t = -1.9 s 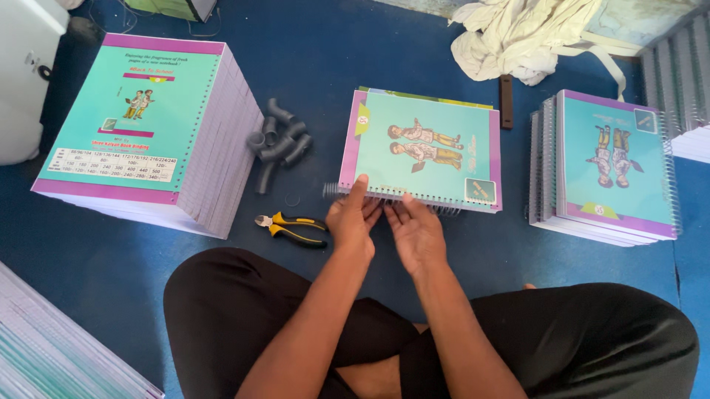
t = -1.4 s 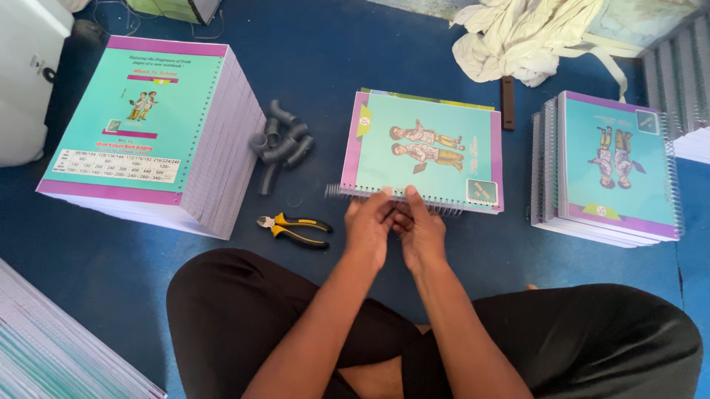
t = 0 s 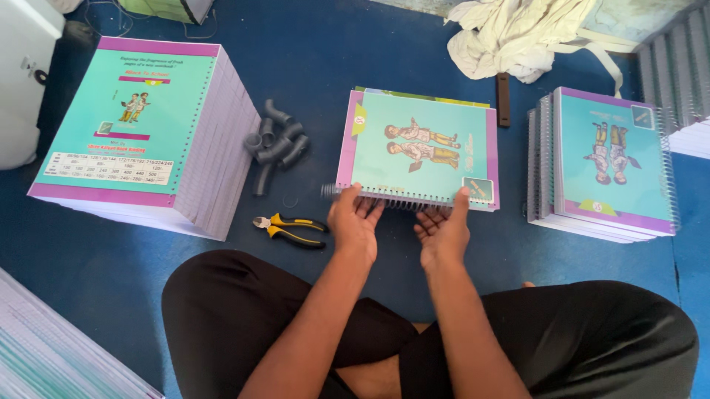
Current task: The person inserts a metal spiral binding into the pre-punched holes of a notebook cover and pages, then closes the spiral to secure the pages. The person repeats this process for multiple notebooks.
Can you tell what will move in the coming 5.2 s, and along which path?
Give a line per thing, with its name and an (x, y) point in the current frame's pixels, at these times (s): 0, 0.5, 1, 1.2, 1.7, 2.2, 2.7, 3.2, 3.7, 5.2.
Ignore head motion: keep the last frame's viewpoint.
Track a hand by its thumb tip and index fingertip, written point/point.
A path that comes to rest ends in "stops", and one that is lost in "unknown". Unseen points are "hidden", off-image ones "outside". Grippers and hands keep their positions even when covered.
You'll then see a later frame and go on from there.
left hand: (354, 185)/(355, 182) (358, 173)/(360, 194) (388, 199)/(371, 185) (387, 184)/(375, 188) (357, 185)/(357, 184) (360, 173)/(359, 193) (353, 182)/(352, 187) (358, 175)/(361, 186) (362, 190)/(360, 185) (348, 182)/(350, 180)
right hand: (467, 190)/(436, 205) (424, 197)/(429, 191) (434, 185)/(415, 188) (406, 200)/(410, 191) (414, 186)/(413, 201) (417, 201)/(424, 189) (424, 186)/(416, 201) (464, 201)/(444, 196) (469, 195)/(443, 198) (434, 186)/(427, 200)

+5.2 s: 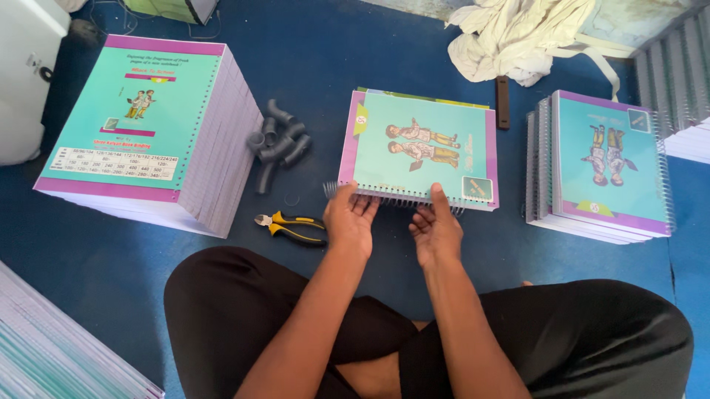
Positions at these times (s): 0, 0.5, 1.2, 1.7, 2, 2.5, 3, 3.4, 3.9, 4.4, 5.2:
left hand: (350, 181)/(352, 179) (355, 171)/(353, 183) (360, 174)/(358, 191) (397, 195)/(389, 191) (390, 184)/(384, 198) (354, 185)/(351, 183) (354, 172)/(345, 186) (363, 184)/(352, 179) (390, 179)/(382, 187) (366, 188)/(367, 188) (361, 185)/(360, 185)
right hand: (435, 186)/(428, 200) (467, 197)/(446, 198) (420, 203)/(424, 194) (437, 189)/(423, 191) (414, 196)/(418, 191) (433, 186)/(421, 194) (419, 196)/(420, 190) (420, 188)/(420, 195) (433, 199)/(433, 198) (443, 189)/(434, 197) (480, 200)/(458, 201)

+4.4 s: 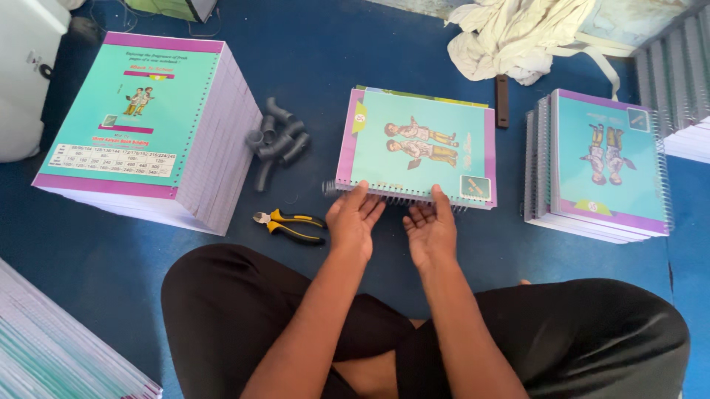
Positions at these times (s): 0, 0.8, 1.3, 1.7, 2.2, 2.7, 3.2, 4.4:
left hand: (361, 186)/(363, 186) (356, 183)/(356, 183) (353, 186)/(350, 185) (355, 172)/(352, 189) (383, 189)/(376, 183) (368, 183)/(362, 181) (361, 185)/(360, 186) (363, 175)/(363, 189)
right hand: (438, 187)/(429, 195) (475, 198)/(454, 199) (471, 194)/(443, 200) (409, 200)/(412, 192) (419, 186)/(404, 194) (429, 196)/(429, 193) (435, 199)/(434, 193) (459, 199)/(460, 189)

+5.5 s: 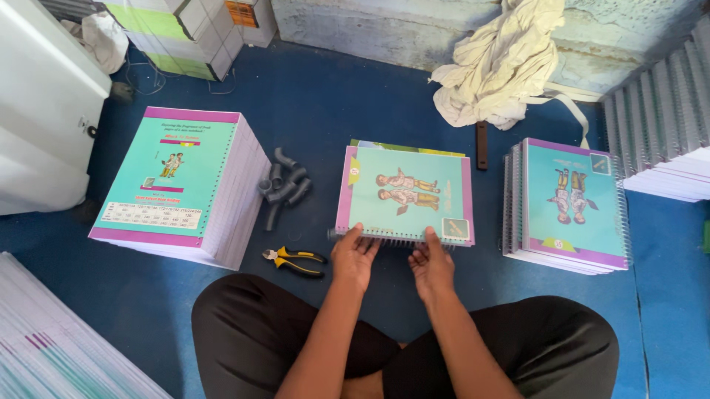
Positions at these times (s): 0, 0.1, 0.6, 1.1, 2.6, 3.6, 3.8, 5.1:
left hand: (358, 227)/(358, 225) (366, 230)/(362, 227) (362, 220)/(363, 230) (395, 238)/(387, 242) (389, 230)/(385, 238) (366, 234)/(364, 229) (369, 230)/(366, 234) (357, 221)/(353, 229)
right hand: (429, 230)/(425, 238) (431, 229)/(423, 240) (417, 240)/(414, 237) (426, 238)/(418, 238) (456, 236)/(441, 241) (431, 232)/(427, 242) (436, 232)/(428, 237) (406, 237)/(407, 231)

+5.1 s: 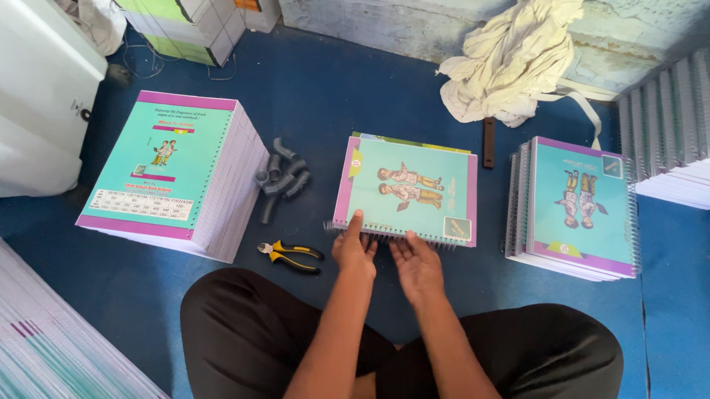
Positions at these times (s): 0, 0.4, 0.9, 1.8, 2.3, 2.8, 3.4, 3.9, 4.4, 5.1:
left hand: (359, 215)/(355, 223) (341, 224)/(335, 221) (343, 215)/(343, 217) (358, 214)/(357, 218) (356, 222)/(353, 216) (361, 209)/(360, 220) (361, 224)/(357, 218) (361, 212)/(359, 217) (376, 218)/(371, 226) (365, 216)/(368, 215)
right hand: (410, 234)/(411, 228) (399, 238)/(404, 230) (392, 234)/(398, 231) (425, 237)/(425, 239) (429, 232)/(425, 230) (429, 234)/(428, 232) (433, 223)/(423, 236) (422, 232)/(422, 230) (449, 228)/(431, 231) (468, 235)/(445, 240)

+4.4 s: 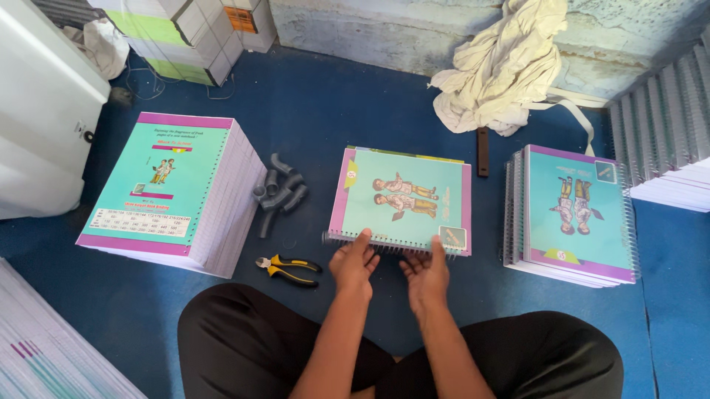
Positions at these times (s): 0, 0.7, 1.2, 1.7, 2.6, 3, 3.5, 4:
left hand: (367, 232)/(363, 240) (356, 230)/(360, 229) (345, 231)/(346, 227) (350, 221)/(347, 231) (364, 225)/(364, 232) (361, 231)/(356, 230) (354, 225)/(353, 231) (355, 227)/(356, 240)
right hand: (438, 238)/(423, 243) (458, 245)/(437, 250) (454, 244)/(439, 250) (430, 244)/(431, 237) (454, 247)/(439, 244) (450, 243)/(433, 246) (417, 242)/(416, 246) (425, 244)/(420, 244)

